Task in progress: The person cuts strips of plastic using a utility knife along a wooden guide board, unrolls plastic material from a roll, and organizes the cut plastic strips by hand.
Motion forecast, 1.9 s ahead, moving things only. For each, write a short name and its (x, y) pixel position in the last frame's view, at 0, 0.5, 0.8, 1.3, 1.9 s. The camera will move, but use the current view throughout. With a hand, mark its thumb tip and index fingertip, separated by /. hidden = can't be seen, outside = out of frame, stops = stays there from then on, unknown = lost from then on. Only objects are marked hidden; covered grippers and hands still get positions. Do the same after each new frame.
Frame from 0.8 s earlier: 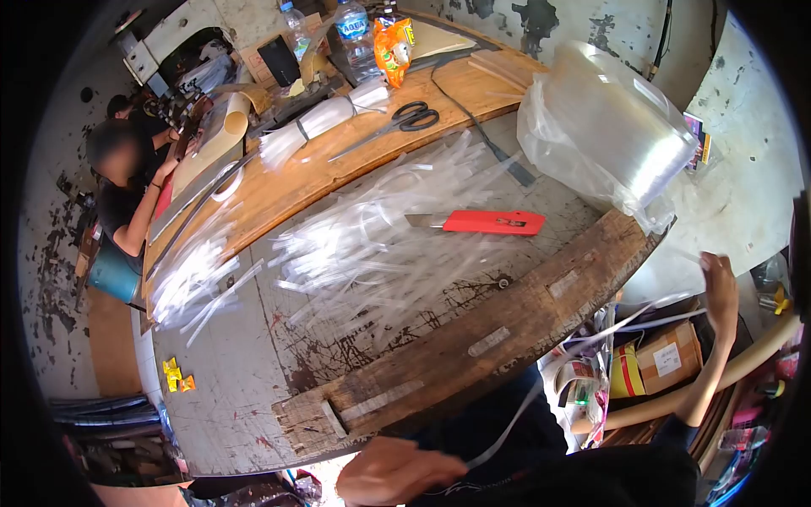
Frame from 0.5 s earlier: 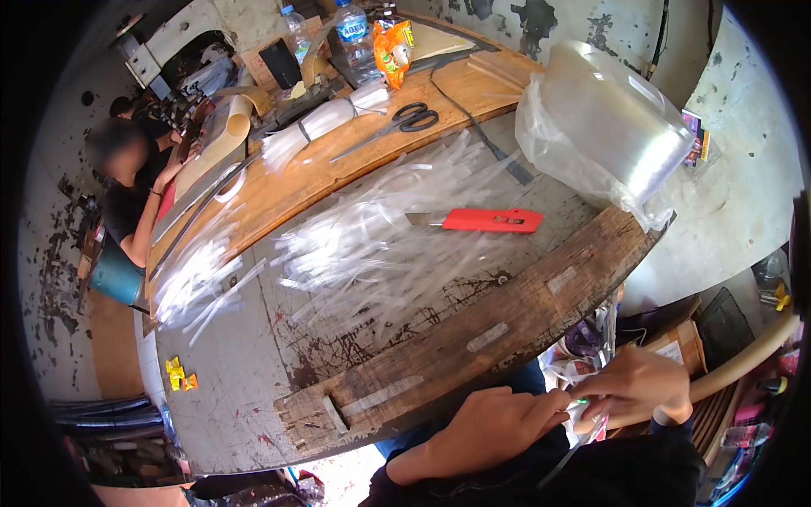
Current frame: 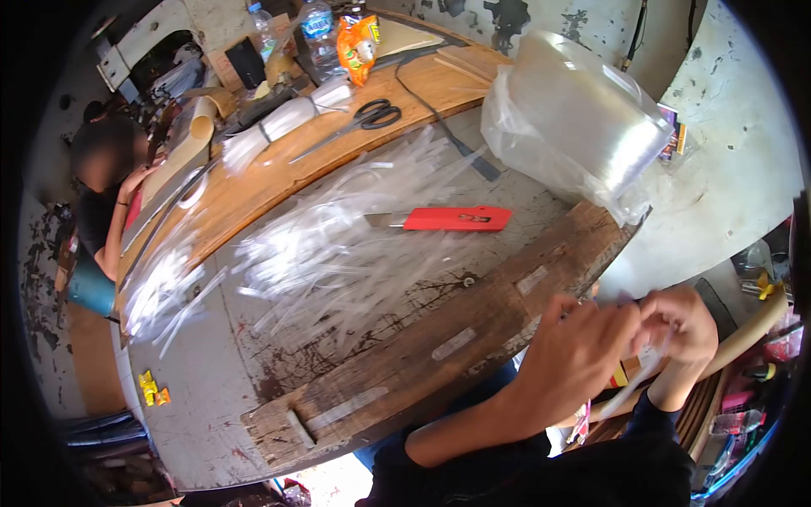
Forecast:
long translucent plastic strip: (640, 332) (618, 203) (608, 200) (591, 201) (619, 200)
left hand: (615, 342)/(630, 314) (610, 223)/(577, 172) (608, 222)/(575, 176) (599, 222)/(571, 175) (604, 232)/(591, 215)
right hand: (642, 333)/(635, 324) (641, 209)/(635, 195) (633, 201)/(628, 186) (618, 195)/(613, 184) (641, 200)/(626, 172)

